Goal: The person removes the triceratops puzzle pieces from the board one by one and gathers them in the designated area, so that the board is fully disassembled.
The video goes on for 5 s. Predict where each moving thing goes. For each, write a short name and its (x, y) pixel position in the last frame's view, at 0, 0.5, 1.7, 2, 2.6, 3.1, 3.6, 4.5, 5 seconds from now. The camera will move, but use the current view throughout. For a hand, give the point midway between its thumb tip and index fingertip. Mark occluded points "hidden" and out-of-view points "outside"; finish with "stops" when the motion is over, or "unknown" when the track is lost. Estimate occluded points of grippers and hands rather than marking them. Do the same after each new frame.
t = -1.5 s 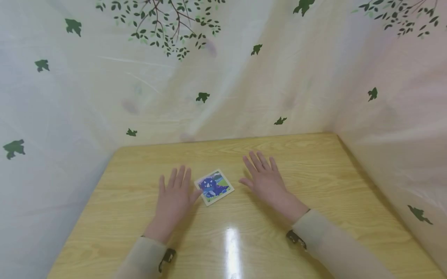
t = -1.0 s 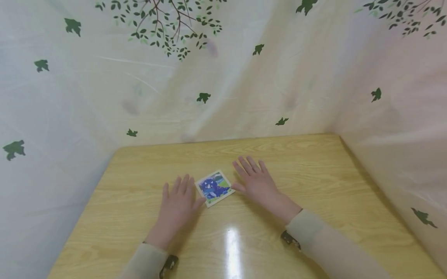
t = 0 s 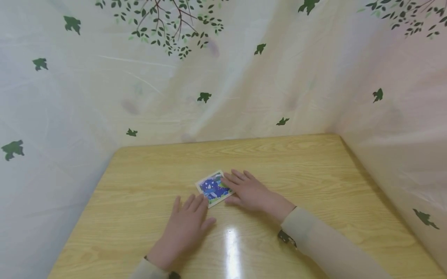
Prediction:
left hand: (212, 208) (212, 204) (213, 195) (213, 196) unknown
right hand: (223, 190) (226, 194) (220, 175) (218, 174) (215, 176) (215, 176) (214, 175) stops

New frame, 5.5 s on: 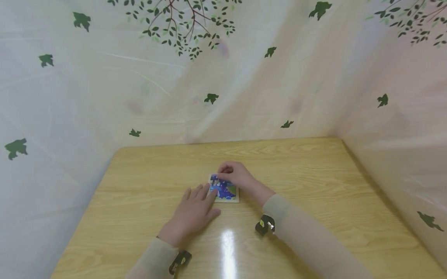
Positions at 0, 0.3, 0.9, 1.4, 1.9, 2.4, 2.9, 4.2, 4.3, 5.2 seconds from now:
blue and white corner puzzle piece: (214, 178) (217, 175) (231, 171) (245, 170) (255, 172) stops
right hand: (218, 174) (221, 170) (233, 166) (248, 166) (257, 167) (258, 169) (256, 170) (257, 166) (258, 165) (230, 170)

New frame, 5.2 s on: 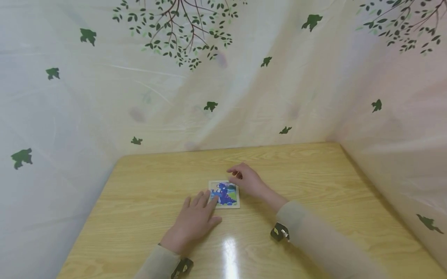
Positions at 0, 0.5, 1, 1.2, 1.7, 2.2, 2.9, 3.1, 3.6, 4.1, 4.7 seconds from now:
right hand: (229, 175) (222, 180) (222, 182) (222, 182) (222, 183) (222, 185) stops

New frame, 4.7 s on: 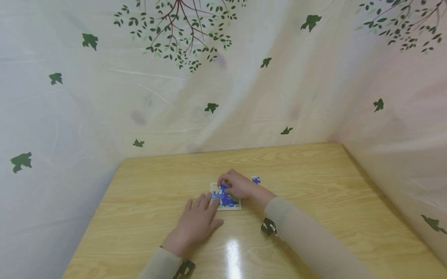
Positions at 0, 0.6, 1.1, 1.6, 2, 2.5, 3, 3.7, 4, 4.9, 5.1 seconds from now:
blue and white edge puzzle piece: (223, 188) (222, 187) (224, 183) (228, 177) (239, 175) (255, 173) (264, 175) stops
right hand: (222, 188) (221, 187) (225, 181) (230, 174) (241, 171) (256, 170) (266, 171) (267, 174) stops

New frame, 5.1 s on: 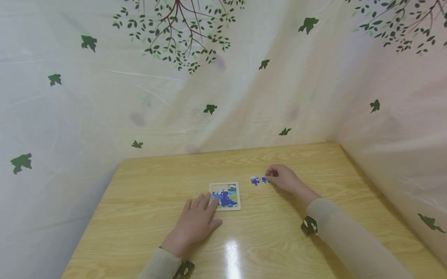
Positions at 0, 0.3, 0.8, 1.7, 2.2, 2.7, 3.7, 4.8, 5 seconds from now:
right hand: (266, 177) (266, 177) (267, 174) (241, 178) (233, 183) (232, 186) stops

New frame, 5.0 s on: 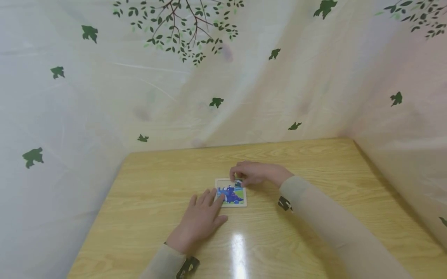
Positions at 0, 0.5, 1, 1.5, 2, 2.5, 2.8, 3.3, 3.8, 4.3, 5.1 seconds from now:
teal landscape corner puzzle piece: (238, 184) (239, 183) (240, 179) (246, 177) (255, 176) (267, 174) (276, 174) (283, 173) (286, 174) stops
right hand: (237, 185) (239, 184) (239, 178) (244, 174) (253, 172) (265, 170) (273, 169) (282, 168) (285, 169) stops

